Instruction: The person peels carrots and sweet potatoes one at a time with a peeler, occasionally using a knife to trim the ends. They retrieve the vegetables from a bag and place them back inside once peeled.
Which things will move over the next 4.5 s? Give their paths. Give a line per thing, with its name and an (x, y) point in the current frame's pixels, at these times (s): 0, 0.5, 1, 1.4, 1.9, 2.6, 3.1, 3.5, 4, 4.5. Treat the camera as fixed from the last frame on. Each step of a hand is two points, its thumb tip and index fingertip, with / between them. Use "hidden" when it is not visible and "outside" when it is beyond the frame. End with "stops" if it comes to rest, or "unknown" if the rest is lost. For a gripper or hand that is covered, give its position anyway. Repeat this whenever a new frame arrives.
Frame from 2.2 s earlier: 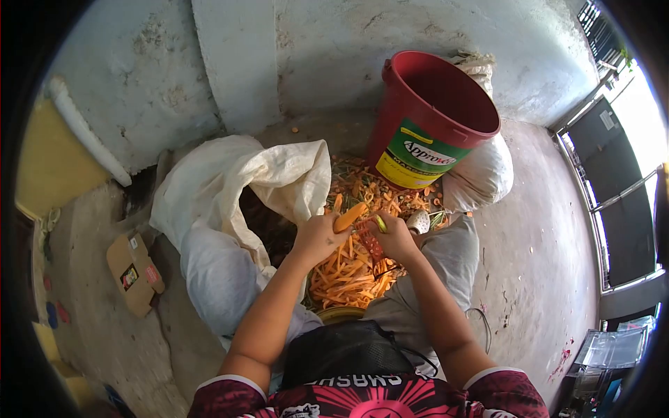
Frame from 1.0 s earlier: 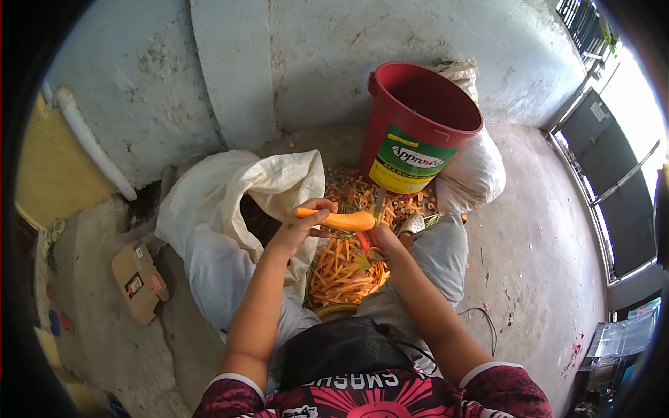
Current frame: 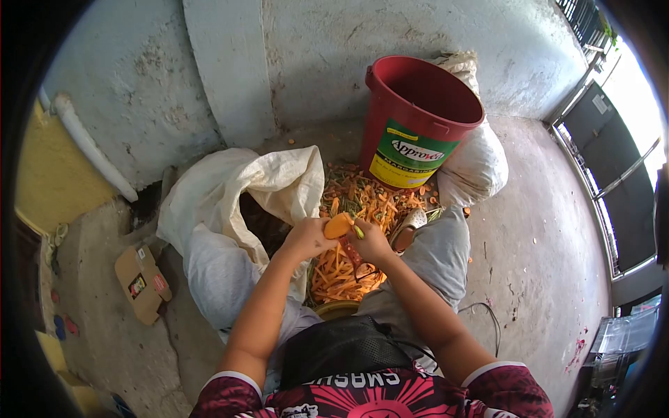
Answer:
peeled orange carrot: (337, 227) (335, 235) (338, 236) (418, 90) hidden hidden hidden hidden hidden hidden
knife with yellow-green handle: (356, 229) (387, 183) (416, 137) (437, 104) (372, 178) (352, 175) (355, 174) (347, 174) stops
orange plastic peeler: (352, 252) (360, 248) (367, 245) (430, 128) (377, 199) (358, 189) (360, 187) (350, 187) (345, 187) (344, 187)
left hand: (335, 242)/(330, 230) (339, 247)/(336, 232) (335, 245)/(328, 230) (323, 247)/(311, 239) (287, 240)/(282, 239) (281, 263)/(278, 259) (309, 270)/(315, 266) (259, 276)/(247, 262) (269, 278)/(268, 262) (248, 265)/(242, 254)
right hand: (349, 233)/(352, 225) (353, 236)/(354, 240) (353, 235)/(351, 238) (429, 107)/(423, 116) (367, 184)/(370, 178) (350, 179)/(352, 177) (351, 177)/(354, 177) (343, 175)/(346, 176) (340, 177)/(343, 178) (339, 179)/(342, 178)

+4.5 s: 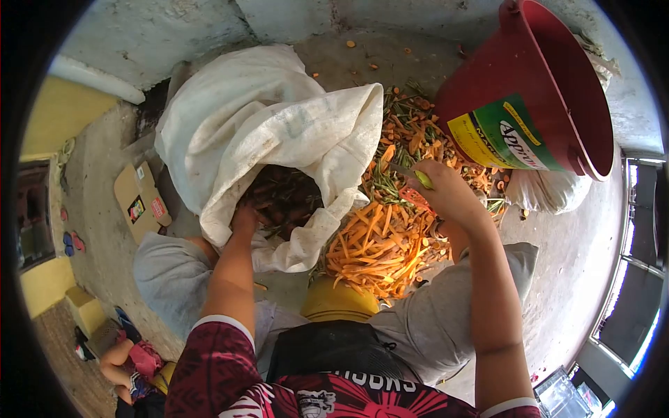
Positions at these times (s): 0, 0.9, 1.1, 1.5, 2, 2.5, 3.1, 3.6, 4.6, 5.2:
large carrot: hidden (273, 221) (170, 231) (287, 165) (328, 256) (329, 282) (357, 294) (363, 281) (372, 284) (368, 271)
knife with yellow-green handle: (421, 178) (428, 176) (440, 187) (475, 229) (389, 260) (382, 263) (381, 249) (380, 247) hidden hidden
orange plastic peeler: (415, 198) (424, 206) (432, 215) (462, 257) (366, 291) (355, 291) (354, 274) (352, 268) (352, 273) (359, 266)
left hand: (256, 213)/(250, 197) (268, 207)/(272, 198) (56, 255)/(57, 182) (219, 132)/(235, 144) (266, 239)/(276, 254) (283, 264)/(289, 278) (329, 285)/(322, 293) (334, 265)/(327, 275) (334, 253)/(335, 274) (315, 234)/(320, 262)
right hand: (412, 182)/(417, 176) (420, 186)/(426, 182) (431, 195)/(435, 184) (460, 238)/(468, 232) (372, 271)/(376, 263) (364, 269)/(365, 267) (365, 253)/(362, 253) (360, 250)/(354, 254) (356, 249)/(354, 235) (380, 244)/(376, 242)

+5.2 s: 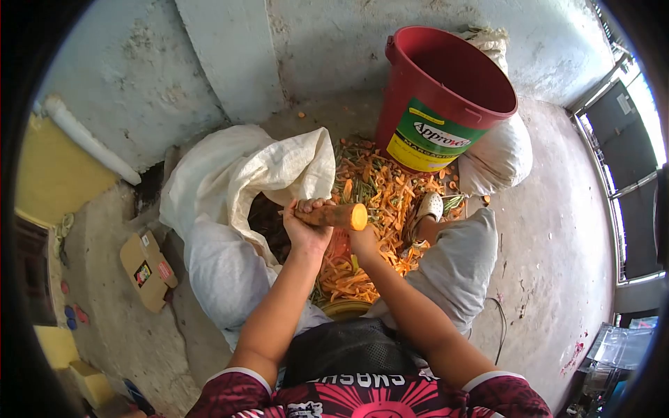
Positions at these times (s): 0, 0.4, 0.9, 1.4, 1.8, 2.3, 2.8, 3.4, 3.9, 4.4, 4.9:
large carrot: (334, 215) (318, 209) (323, 214) (332, 219) (336, 218) (337, 219) (331, 218) (326, 208) (330, 211) (345, 222) (353, 238)
knife with yellow-green handle: hidden (379, 214) (354, 230) (353, 234) (352, 235) (353, 235) (353, 234) (350, 233) (387, 207) (411, 181) (411, 183)
orange plastic peeler: (339, 246) (355, 241) (336, 253) (333, 261) (334, 261) (335, 258) (335, 256) (335, 253) (360, 223) (378, 191) (376, 194)
left hand: (296, 198)/(302, 213) (284, 196)/(292, 207) (296, 201)/(303, 212) (311, 205)/(313, 218) (314, 205)/(315, 217) (313, 204)/(313, 217) (309, 202)/(312, 213) (310, 189)/(320, 193) (322, 195)/(339, 193) (335, 204)/(353, 208) (344, 214)/(361, 219)
right hand: (347, 221)/(346, 225) (362, 216)/(359, 218) (342, 235)/(341, 235) (337, 242)/(334, 245) (337, 244)/(333, 245) (338, 238)/(336, 240) (339, 240)/(335, 241) (341, 240)/(341, 240) (373, 205)/(375, 204) (392, 175)/(387, 180) (389, 175)/(386, 189)

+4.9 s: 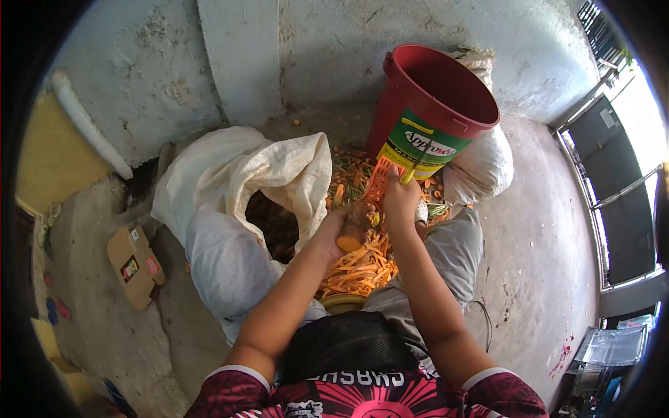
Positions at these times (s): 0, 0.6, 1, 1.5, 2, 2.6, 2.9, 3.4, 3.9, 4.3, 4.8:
knife with yellow-green handle: (410, 173) (386, 186) (437, 167) (379, 186) (423, 168) (384, 189) (379, 188) (426, 178) (379, 193) (377, 188) (372, 190)
orange plastic peeler: (379, 183) (361, 201) (415, 171) (355, 198) (404, 174) (359, 198) (357, 199) (405, 181) (355, 203) stops
left hand: (347, 202)/(363, 208) (348, 206)/(362, 210) (356, 210)/(372, 221) (349, 207)/(364, 212) (353, 207)/(369, 220) (346, 202)/(360, 205) (349, 201)/(364, 208) (355, 207)/(374, 220) (349, 206)/(363, 210) stops
right hand: (392, 166)/(388, 179) (375, 183)/(375, 192) (425, 159)/(422, 166) (366, 183)/(370, 193) (416, 162)/(414, 166) (370, 184)/(369, 190) (368, 184)/(371, 192) (417, 173)/(414, 174) (368, 184)/(366, 189) (366, 185)/(366, 191) (361, 188)/(361, 195)

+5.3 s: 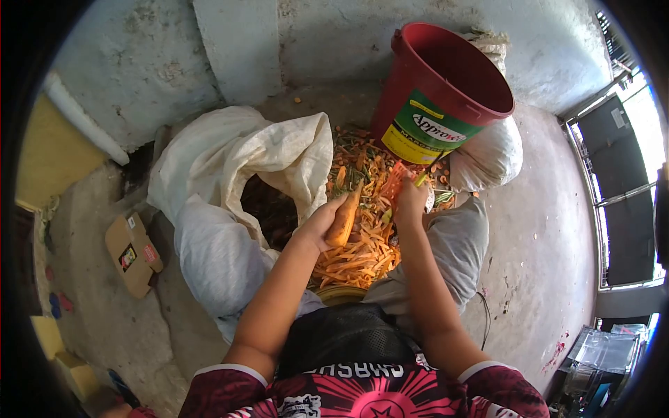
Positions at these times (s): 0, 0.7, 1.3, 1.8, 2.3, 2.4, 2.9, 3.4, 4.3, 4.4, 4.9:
large carrot: (344, 217) (348, 231) (355, 231) (344, 224) (340, 216) (340, 216) (345, 221) (348, 226) stops
knife with yellow-green handle: (422, 177) (388, 184) (430, 171) (461, 179) (451, 183) (449, 183) (401, 180) (391, 182) (387, 182) stops
orange plastic peeler: (394, 183) (361, 193) (404, 170) (435, 173) (420, 179) (420, 178) (369, 190) (360, 194) stops
right hand: (409, 170)/(402, 177) (379, 174)/(380, 177) (422, 162)/(419, 162) (453, 168)/(448, 164) (440, 171)/(434, 169) (439, 171)/(433, 170) (383, 175)/(376, 179) (373, 179)/(367, 182) stops

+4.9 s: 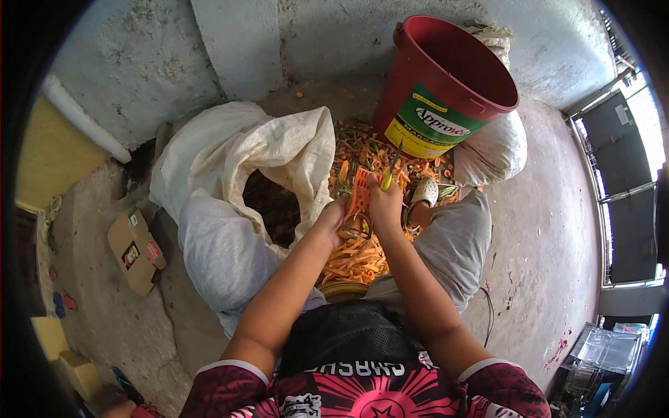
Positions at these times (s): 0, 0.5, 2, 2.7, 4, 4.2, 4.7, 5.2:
large carrot: (350, 224) (354, 217) (366, 230) (353, 227) (357, 222) (368, 229) (352, 224) (364, 225)
knife with yellow-green handle: (388, 179) (440, 164) (442, 160) (391, 185) (403, 174) (452, 155) (394, 183) (445, 159)
orange plastic peeler: (360, 193) (413, 166) (417, 163) (360, 193) (376, 178) (428, 156) (361, 190) (419, 159)
left hand: (349, 195)/(362, 198) (351, 194)/(366, 203) (372, 205)/(382, 225) (354, 195)/(370, 201) (357, 194)/(373, 208) (367, 202)/(383, 221) (354, 190)/(368, 197) (365, 201)/(378, 219)
right hand: (373, 174)/(368, 182) (428, 158)/(422, 162) (435, 153)/(434, 158) (376, 174)/(377, 173) (393, 162)/(394, 166) (445, 146)/(443, 150) (379, 172)/(379, 171) (437, 151)/(432, 155)

